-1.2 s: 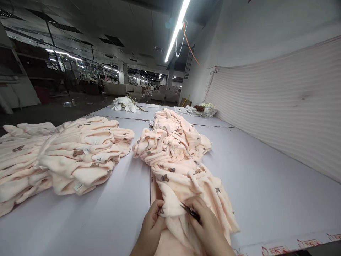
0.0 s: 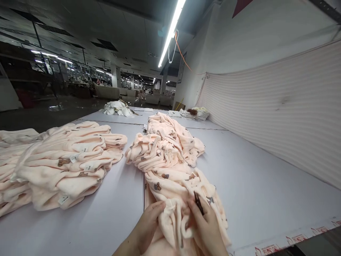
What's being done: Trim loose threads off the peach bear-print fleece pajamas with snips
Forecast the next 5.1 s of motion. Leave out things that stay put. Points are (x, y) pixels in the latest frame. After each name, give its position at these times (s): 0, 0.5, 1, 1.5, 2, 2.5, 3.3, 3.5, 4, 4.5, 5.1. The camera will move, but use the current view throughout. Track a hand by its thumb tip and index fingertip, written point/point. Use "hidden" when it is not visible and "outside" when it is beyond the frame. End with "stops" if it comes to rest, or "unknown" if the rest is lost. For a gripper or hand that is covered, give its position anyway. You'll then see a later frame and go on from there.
black thread snips: (198, 203) (207, 193) (187, 225) (190, 202) (199, 202) outside outside outside outside outside (189, 240)
peach bear-print fleece pajamas: (180, 195) (180, 193) (180, 194) (181, 195) (183, 197) (183, 210) (180, 209) stops
left hand: (169, 202)/(177, 205) (168, 195)/(178, 195) (170, 191)/(180, 194) (173, 196)/(179, 199) (168, 190)/(181, 199) (166, 202)/(173, 206) outside outside outside outside/(171, 245) (159, 222)/(180, 235)
right hand: (190, 201)/(186, 205) (201, 191)/(195, 195) (182, 222)/(182, 213) (187, 201)/(184, 195) (191, 199)/(186, 199) outside outside/(174, 253) outside/(174, 254) outside/(177, 249) outside/(188, 249) (186, 241)/(181, 239)

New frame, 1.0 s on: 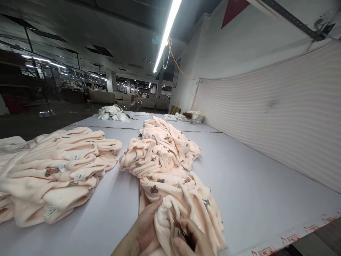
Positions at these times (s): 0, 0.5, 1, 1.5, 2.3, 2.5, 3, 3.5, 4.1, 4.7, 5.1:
black thread snips: (182, 231) (185, 207) (193, 206) outside outside outside outside outside (184, 247) outside outside
peach bear-print fleece pajamas: (175, 199) (176, 200) (178, 203) (178, 216) (175, 215) (175, 214) (174, 214) (175, 212) (175, 213) (176, 216) (176, 211)
left hand: (164, 196)/(175, 199) (168, 201)/(174, 204) (162, 195)/(176, 204) (161, 208)/(168, 212) outside outside outside outside/(166, 254) (153, 230)/(174, 242) (161, 212)/(183, 230) (158, 243)/(156, 252)
right hand: (176, 229)/(177, 219) (182, 206)/(179, 200) (186, 203)/(181, 204) outside outside outside outside outside (181, 248)/(177, 247) outside outside

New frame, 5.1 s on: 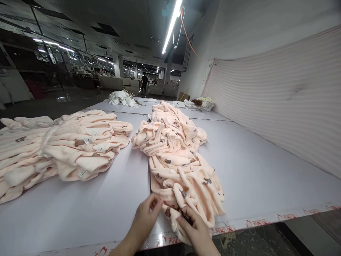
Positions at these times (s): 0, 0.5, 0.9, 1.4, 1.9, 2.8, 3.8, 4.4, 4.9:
black thread snips: (186, 217) (191, 220) (188, 217) (188, 213) (180, 210) (182, 203) (210, 189) (220, 182) (200, 193)
peach bear-print fleece pajamas: (182, 182) (181, 181) (180, 181) (181, 178) (180, 175) (178, 173) (183, 170) (186, 177) (173, 171)
left hand: (167, 202)/(165, 208) (148, 209)/(142, 222) (173, 223)/(166, 230) (179, 223)/(176, 216) (169, 214)/(171, 214) (163, 190)/(172, 199) (171, 168)/(176, 166) (174, 190)/(170, 190) unknown
right hand: (178, 215)/(179, 222) (184, 216)/(182, 217) (182, 216)/(180, 218) (183, 213)/(182, 216) (183, 213)/(179, 211) (180, 205)/(179, 200) (203, 185)/(200, 185) (217, 181)/(212, 179) (199, 184)/(193, 182)

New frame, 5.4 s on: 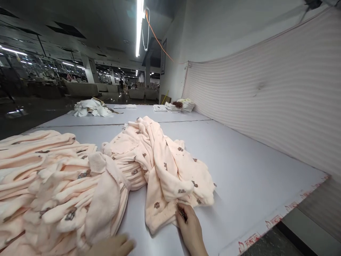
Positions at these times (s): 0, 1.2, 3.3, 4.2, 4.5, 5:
black thread snips: (182, 213) (179, 218) (181, 203) (189, 221) (181, 220) (197, 214)
peach bear-print fleece pajamas: (168, 169) (163, 168) (162, 166) (162, 167) (161, 166) (157, 166)
left hand: (144, 251)/(153, 226) (158, 220)/(167, 219) (162, 199)/(164, 192) (166, 201)/(166, 193) (166, 202)/(167, 195) (144, 196)/(145, 192)
right hand: (179, 210)/(177, 204) (176, 218)/(175, 217) (173, 201)/(176, 203) (180, 219)/(175, 216) (181, 222)/(176, 214) (189, 212)/(186, 218)

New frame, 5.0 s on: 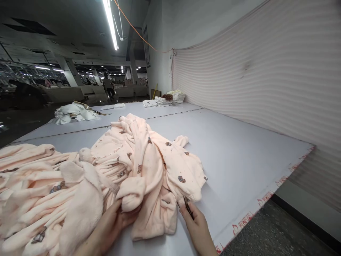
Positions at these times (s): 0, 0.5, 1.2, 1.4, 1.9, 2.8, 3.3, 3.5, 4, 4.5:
black thread snips: (188, 208) (175, 204) (181, 214) (181, 215) (179, 214) (199, 189) (192, 183) (191, 190) (195, 189) (202, 182)
peach bear-print fleece pajamas: (150, 164) (150, 163) (152, 160) (151, 161) (152, 160) (149, 160) (149, 159) (150, 157) (150, 156) (147, 158)
right hand: (179, 207)/(177, 213) (176, 209)/(172, 208) (176, 214)/(174, 212) (179, 215)/(179, 203) (178, 217)/(175, 204) (194, 186)/(195, 193) (188, 181)/(190, 182) (189, 192)/(186, 186) (192, 189)/(188, 186) (203, 183)/(197, 182)

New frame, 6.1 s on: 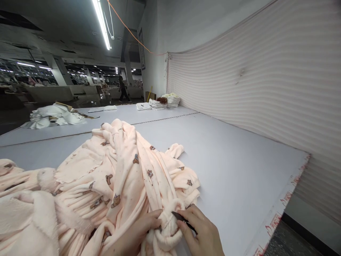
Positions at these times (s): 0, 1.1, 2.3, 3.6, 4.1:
black thread snips: (184, 221) (199, 196) (198, 187) (195, 207) (203, 200)
right hand: (182, 222)/(177, 214) (193, 195)/(192, 202) (200, 194)/(196, 183) (189, 208)/(186, 203) (199, 205)/(195, 197)

